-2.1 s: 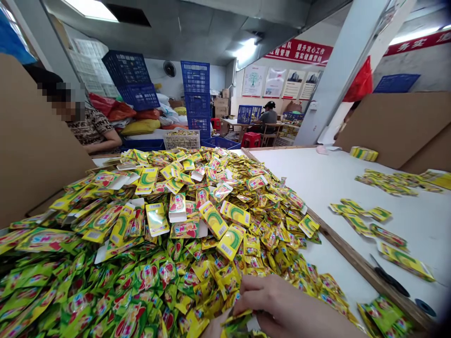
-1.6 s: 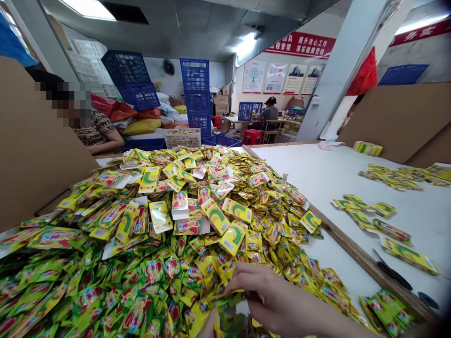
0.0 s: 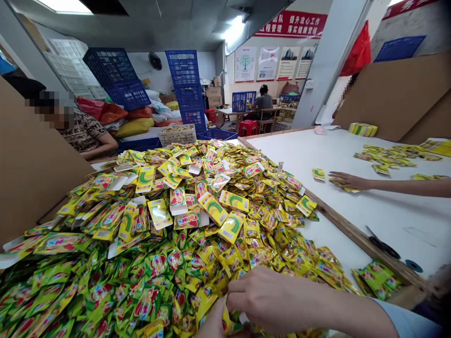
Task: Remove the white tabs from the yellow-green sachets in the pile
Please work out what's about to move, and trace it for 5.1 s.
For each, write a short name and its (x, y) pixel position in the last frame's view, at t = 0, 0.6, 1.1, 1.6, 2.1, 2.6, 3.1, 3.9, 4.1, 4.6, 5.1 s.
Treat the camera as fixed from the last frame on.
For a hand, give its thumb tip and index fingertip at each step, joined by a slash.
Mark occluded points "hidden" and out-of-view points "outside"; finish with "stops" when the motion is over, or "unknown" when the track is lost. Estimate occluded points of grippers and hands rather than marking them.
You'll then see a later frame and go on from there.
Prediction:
small yellow carton: (233, 320) (235, 320) (243, 311) (272, 296) (365, 174) stops
small yellow carton: (231, 227) (231, 227) (231, 227) (231, 227) (231, 227) (231, 227) (231, 227) (227, 221) (223, 257) (239, 299) (253, 311)
bunch of yellow sachets: hidden hidden hidden hidden hidden (235, 258) (237, 257) (261, 267) (272, 243) (244, 288) hidden
left hand: (255, 333)/(245, 301) outside/(247, 306) (262, 336)/(255, 283) (276, 315)/(259, 261) (196, 246)/(201, 238) (217, 258)/(216, 247) (223, 258)/(224, 248) (226, 237)/(229, 220) (233, 256)/(233, 244) (258, 321)/(259, 281) outside/(253, 267)
right hand: (249, 307)/(236, 310) (255, 313)/(240, 316) (257, 329)/(245, 328) (293, 281)/(284, 286) (256, 239)/(248, 229) (251, 243)/(251, 236) (253, 260)/(258, 242) (273, 272)/(260, 259) (272, 248)/(267, 238) (270, 300)/(242, 303) (274, 304)/(269, 328)

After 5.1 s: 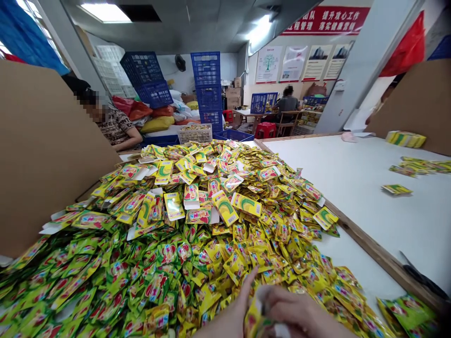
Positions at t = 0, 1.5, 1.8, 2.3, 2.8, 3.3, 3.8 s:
small yellow carton: (258, 315) (350, 250) stops
small yellow carton: (225, 208) (225, 208) (235, 209) (245, 237) (231, 270) (242, 305) (255, 301)
bunch of yellow sachets: hidden (249, 258) (260, 259) (248, 256) (249, 253) (249, 291) hidden
left hand: outside/(261, 271) (227, 235)/(229, 229) (228, 201)/(222, 199) (234, 236)/(234, 228) (249, 280)/(242, 271) (255, 330)/(256, 286) outside/(253, 266)
right hand: (281, 312)/(274, 336) (251, 266)/(248, 259) (259, 264)/(257, 252) (249, 258)/(242, 250) (259, 257)/(254, 247) (269, 297)/(248, 287) (287, 294)/(274, 304)

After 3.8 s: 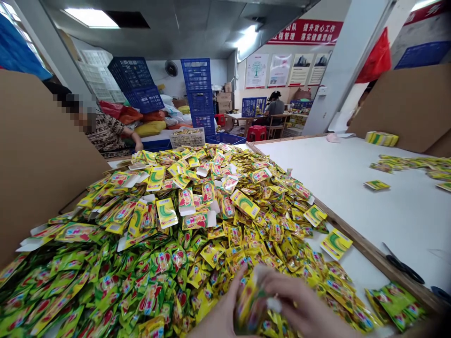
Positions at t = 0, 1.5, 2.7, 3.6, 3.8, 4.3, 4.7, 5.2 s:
small yellow carton: (250, 302) (448, 201) stops
small yellow carton: (197, 221) (197, 221) (210, 295) (242, 333) (245, 336) (247, 331) (299, 245) (448, 194)
bunch of yellow sachets: hidden (212, 250) (250, 245) (239, 281) (240, 283) hidden hidden hidden
left hand: outside/(249, 268) (207, 252)/(210, 248) (221, 274)/(221, 265) outside/(244, 316) outside/(247, 315) outside/(253, 319) (240, 292)/(241, 257) (205, 243)/(215, 233)
right hand: (282, 293)/(269, 304) (222, 259)/(220, 257) (245, 250)/(241, 243) (255, 283)/(246, 291) (250, 286)/(241, 294) (258, 300)/(243, 312) (315, 248)/(307, 250) (238, 238)/(233, 232)

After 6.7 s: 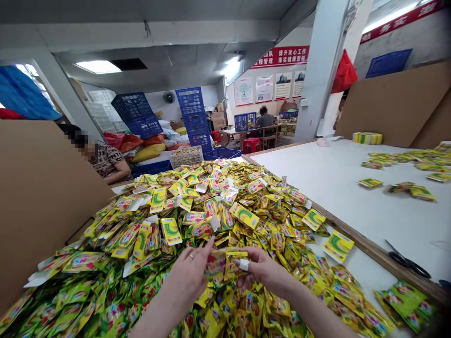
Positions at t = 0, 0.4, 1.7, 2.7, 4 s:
small yellow carton: (214, 264) (199, 278) (238, 311) (400, 194) (400, 194)
bunch of yellow and green sachets: (235, 262) (234, 278) hidden hidden hidden
left hand: (198, 270)/(211, 240) (217, 279)/(218, 262) outside/(257, 312) (216, 269)/(215, 267) (252, 308)/(251, 295)
right hand: (239, 261)/(233, 256) (240, 277)/(239, 275) (257, 315)/(244, 333) (247, 265)/(250, 264) (244, 274)/(238, 263)

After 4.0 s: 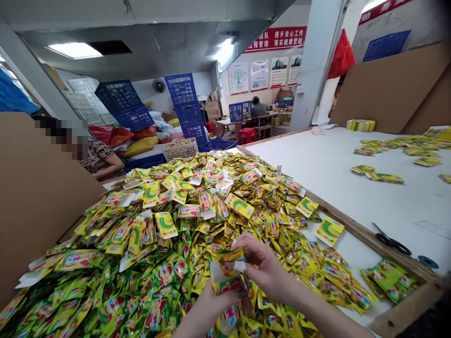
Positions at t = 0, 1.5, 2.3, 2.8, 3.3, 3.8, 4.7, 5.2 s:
small yellow carton: (227, 289) (380, 182) (380, 182) (380, 182) (380, 182) (380, 182) hidden hidden
small yellow carton: (240, 207) (240, 207) (240, 207) (240, 207) (240, 207) (240, 207) (219, 263) (229, 289)
bunch of yellow and green sachets: hidden hidden (218, 249) (218, 252) (231, 273) (241, 265) (246, 275) (236, 259)
left hand: (246, 293)/(245, 281) (208, 276)/(212, 250) (210, 255)/(213, 249) (211, 255)/(215, 249) (228, 279)/(231, 276) (229, 250)/(228, 255) (225, 257)/(219, 230) (249, 294)/(242, 283)
right hand: (238, 262)/(232, 253) (246, 260)/(244, 253) (229, 260)/(227, 256) (223, 269)/(224, 259) (243, 280)/(232, 264) (254, 276)/(244, 267) (248, 283)/(235, 274) (247, 264)/(237, 262)

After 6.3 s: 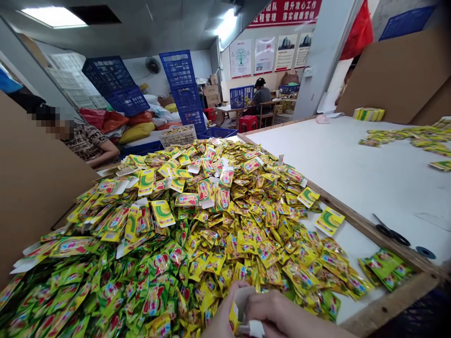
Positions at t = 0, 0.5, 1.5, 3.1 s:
small yellow carton: (242, 315) (316, 183) (352, 154) (352, 154)
small yellow carton: (187, 200) (187, 200) (187, 200) (220, 285)
bunch of yellow sachets: hidden hidden (216, 268) (228, 265)
left hand: outside/(256, 294) (186, 265)/(180, 245) (220, 279)/(209, 272) (240, 312)/(234, 279)
right hand: (252, 327)/outside (276, 221)/(272, 212) (231, 265)/(227, 262) (239, 272)/(226, 279)

